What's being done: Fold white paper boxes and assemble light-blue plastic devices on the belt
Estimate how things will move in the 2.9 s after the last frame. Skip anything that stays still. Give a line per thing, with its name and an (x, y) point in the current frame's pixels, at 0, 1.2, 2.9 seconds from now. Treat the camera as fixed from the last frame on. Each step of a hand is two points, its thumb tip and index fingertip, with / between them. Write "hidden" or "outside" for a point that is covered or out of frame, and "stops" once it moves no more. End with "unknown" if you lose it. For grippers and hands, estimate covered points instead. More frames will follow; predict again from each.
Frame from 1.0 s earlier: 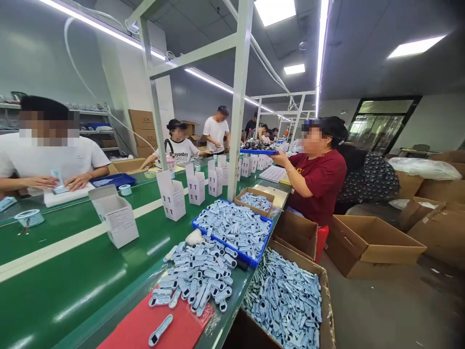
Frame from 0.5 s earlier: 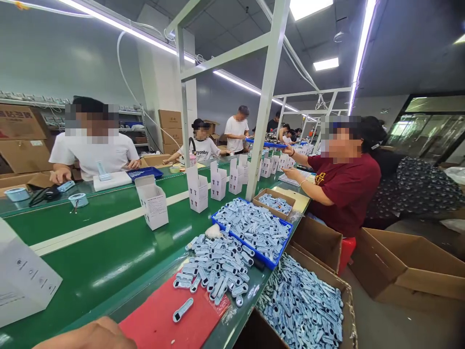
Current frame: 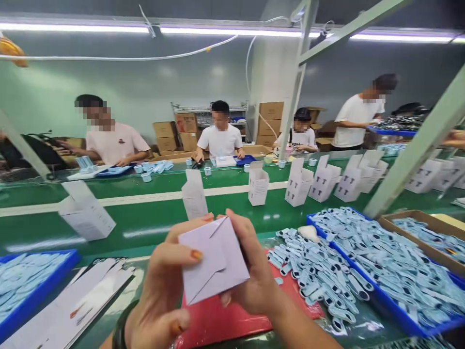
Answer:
white paper box: (213, 260) (229, 268) (260, 182)
white paper box: (76, 301) (76, 301) (72, 310)
right hand: (209, 317)/(233, 217) (220, 288)/(227, 241) (243, 219)/(251, 212)

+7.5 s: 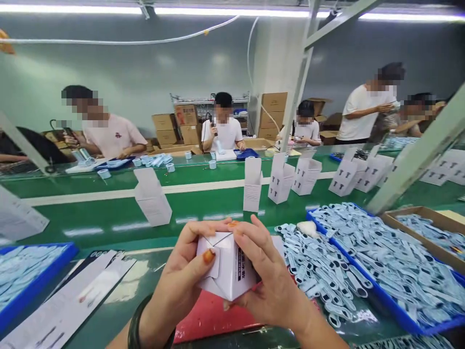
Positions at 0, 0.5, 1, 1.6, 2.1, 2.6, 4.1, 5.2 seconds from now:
white paper box: (225, 264) (226, 269) (229, 274) (225, 269) (215, 255) (205, 237) (263, 186) (263, 186)
white paper box: (73, 301) (73, 301) (73, 301) (73, 301) (73, 301) (73, 301) hidden (154, 329)
left hand: (209, 249)/(211, 238) (218, 256)/(221, 239) (220, 274)/(218, 237) (178, 250)/(205, 217) (162, 266)/(191, 217) (203, 246)/(183, 222) unknown
right hand: (223, 303)/(235, 238) (226, 286)/(223, 244) (230, 292)/(222, 255) (227, 316)/(231, 234) (233, 294)/(235, 223) (234, 290)/(223, 238) (220, 238)/(224, 231) (186, 344)/(175, 344)

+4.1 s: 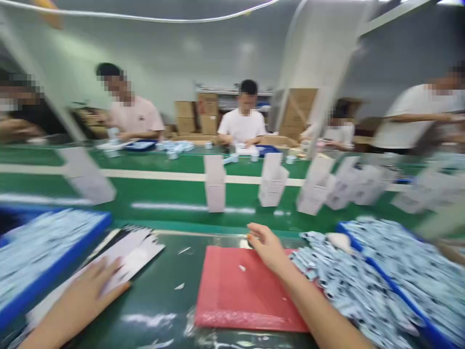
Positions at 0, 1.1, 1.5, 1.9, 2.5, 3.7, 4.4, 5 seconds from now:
white paper box: hidden (183, 321) outside outside (242, 311) (270, 282) (257, 292) (221, 304)
right hand: (242, 234)/(243, 227) (226, 348)/(207, 342) unknown

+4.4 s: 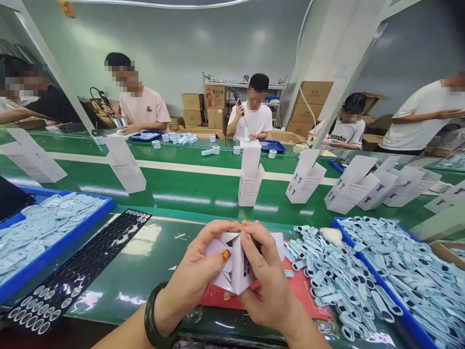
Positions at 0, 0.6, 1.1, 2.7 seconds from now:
white paper box: (234, 262) (222, 256) (220, 272) (221, 249)
left hand: (227, 251)/(230, 229) (223, 275)/(229, 229) (224, 284)/(210, 219) (200, 275)/(201, 214)

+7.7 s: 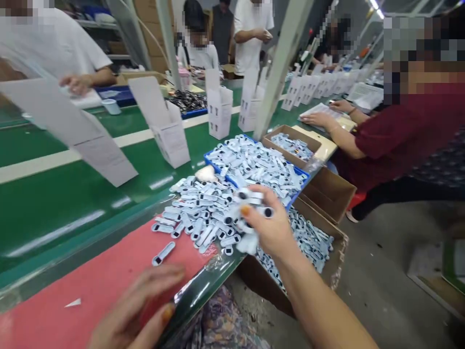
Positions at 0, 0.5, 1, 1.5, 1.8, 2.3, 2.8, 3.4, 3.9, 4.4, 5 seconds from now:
handful of light-blue plastic parts: (247, 208) (140, 227) (131, 244) (131, 244) (131, 244) (131, 244) (131, 244) (131, 244) (131, 244) hidden hidden
right hand: (244, 211)/(248, 195) (151, 234)/(142, 222) (192, 196)/(178, 196) (166, 193)/(153, 189) (169, 197)/(161, 198) (181, 203)/(168, 207) (175, 242)/(158, 240) (188, 243)/(175, 244) (186, 249)/(187, 237) unknown

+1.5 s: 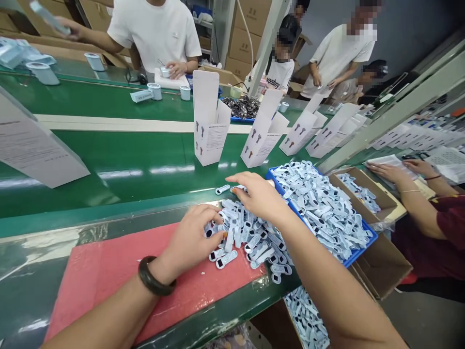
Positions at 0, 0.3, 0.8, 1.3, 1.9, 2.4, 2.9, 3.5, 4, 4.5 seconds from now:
left hand: (222, 231)/(223, 226) (209, 213)/(215, 205) (222, 220)/(230, 210) (219, 216)/(222, 221) (222, 219)/(226, 221) (214, 255)/(222, 244) outside outside outside outside
right hand: (237, 189)/(227, 181) (228, 192)/(220, 189) (249, 205)/(234, 203) (237, 241)/(225, 232) (250, 248)/(244, 246) (247, 254)/(250, 241) unknown

